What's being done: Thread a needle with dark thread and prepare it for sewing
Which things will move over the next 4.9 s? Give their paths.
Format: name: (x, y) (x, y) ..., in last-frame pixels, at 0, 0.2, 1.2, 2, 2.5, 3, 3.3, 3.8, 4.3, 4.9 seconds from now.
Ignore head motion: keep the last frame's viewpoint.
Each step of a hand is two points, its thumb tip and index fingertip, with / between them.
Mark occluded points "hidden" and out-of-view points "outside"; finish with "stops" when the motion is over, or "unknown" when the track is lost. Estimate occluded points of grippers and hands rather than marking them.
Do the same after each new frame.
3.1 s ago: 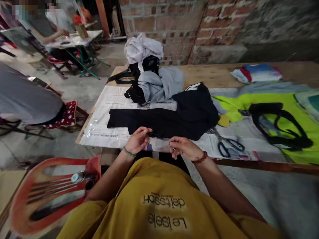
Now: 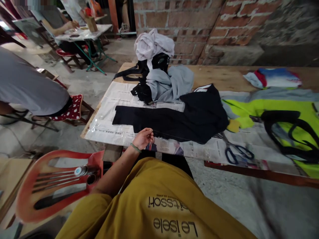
thin sewing thread: (174, 137) (217, 142) (192, 139) (189, 145) (189, 146) (187, 142) (189, 136) (202, 133) (205, 133) (198, 135)
small sewing needle: (152, 134) (155, 136) (182, 144) (188, 149) (188, 150) (181, 147) (167, 140) (160, 136) (154, 135) (143, 134)
left hand: (153, 131)/(151, 131) (156, 135)/(154, 134) (180, 153)/(180, 155) (184, 151)/(182, 151) (184, 151)/(182, 151) (174, 145)/(173, 146) (163, 139)/(162, 140) (157, 135)/(156, 135) (150, 132)/(149, 132) (140, 132)/(139, 131)

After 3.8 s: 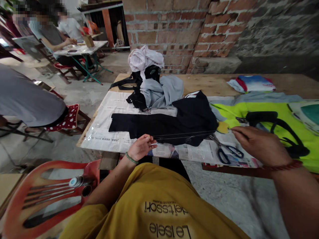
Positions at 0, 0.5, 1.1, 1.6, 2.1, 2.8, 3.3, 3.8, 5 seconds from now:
thin sewing thread: (189, 135) (193, 135) (188, 137) (186, 139) (186, 141) (192, 145) (202, 153) (218, 161) (231, 152)
small sewing needle: (153, 139) (148, 138) (138, 139) (133, 140) (128, 139) (129, 141) (133, 141) (152, 146) (184, 145)
left hand: (150, 138)/(149, 138) (144, 136)/(143, 136) (135, 137)/(134, 136) (135, 139)/(132, 139) (127, 139)/(128, 139) (128, 140)/(129, 140) (131, 142)/(134, 142) (151, 146)/(152, 149) (181, 149)/(182, 150)
right hand: (234, 132)/(231, 129) (247, 134)/(244, 132) (247, 136)/(245, 134) (251, 140)/(250, 139) (258, 145)/(257, 145) (268, 153)/(268, 154) unknown

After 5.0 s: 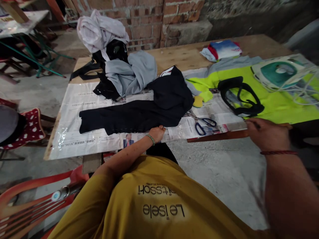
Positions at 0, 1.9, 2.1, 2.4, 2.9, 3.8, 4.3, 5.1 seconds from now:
thin sewing thread: (204, 125) (164, 124) (170, 121) (177, 115) (157, 120) (174, 126) (173, 124) (134, 143)
small sewing needle: (164, 128) (107, 138) (101, 140) (115, 156) (126, 145) (134, 142) (135, 139) (129, 142)
left hand: (161, 133)/(163, 133) (107, 137)/(106, 139) (98, 142)/(99, 142) (113, 158)/(115, 160) (126, 146)/(128, 148) (134, 141)/(134, 144) (135, 140)/(135, 142) (129, 144)/(130, 146)

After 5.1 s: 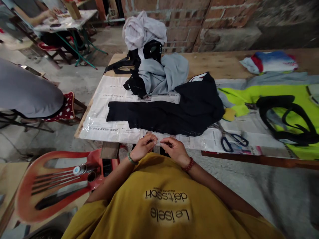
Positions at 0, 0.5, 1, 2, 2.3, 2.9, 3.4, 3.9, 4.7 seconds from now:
thin sewing thread: (159, 142) (161, 146) (165, 147) (163, 147) stops
small sewing needle: (157, 140) (153, 139) (163, 149) (160, 149) stops
left hand: (158, 142)/(156, 143) (151, 140)/(153, 138) (160, 149)/(164, 151) (161, 151)/(160, 153) (163, 151)/(161, 154) (160, 152)/(160, 150) (155, 154)/(159, 148) (160, 153)/(160, 153) (161, 151)/(159, 151)
right hand: (161, 144)/(160, 143) (165, 146)/(163, 147) (166, 147)/(165, 149) (165, 147)/(164, 149) (165, 147)/(164, 149) (165, 149)/(165, 151) (165, 149)/(164, 152) (164, 149)/(164, 151) (165, 151)/(164, 153)

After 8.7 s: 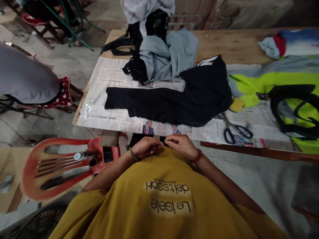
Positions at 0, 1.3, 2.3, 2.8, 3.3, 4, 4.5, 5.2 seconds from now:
thin sewing thread: (164, 141) (175, 134) (170, 140) (169, 137) (166, 134) (166, 138) stops
small sewing needle: (162, 143) hidden (168, 142) (166, 138) (163, 132) (164, 137) stops
right hand: (166, 141)/(164, 143) (175, 135)/(173, 135) (173, 141)/(170, 143) (171, 138)/(169, 137) (166, 136)/(164, 137) (168, 139)/(167, 140) stops

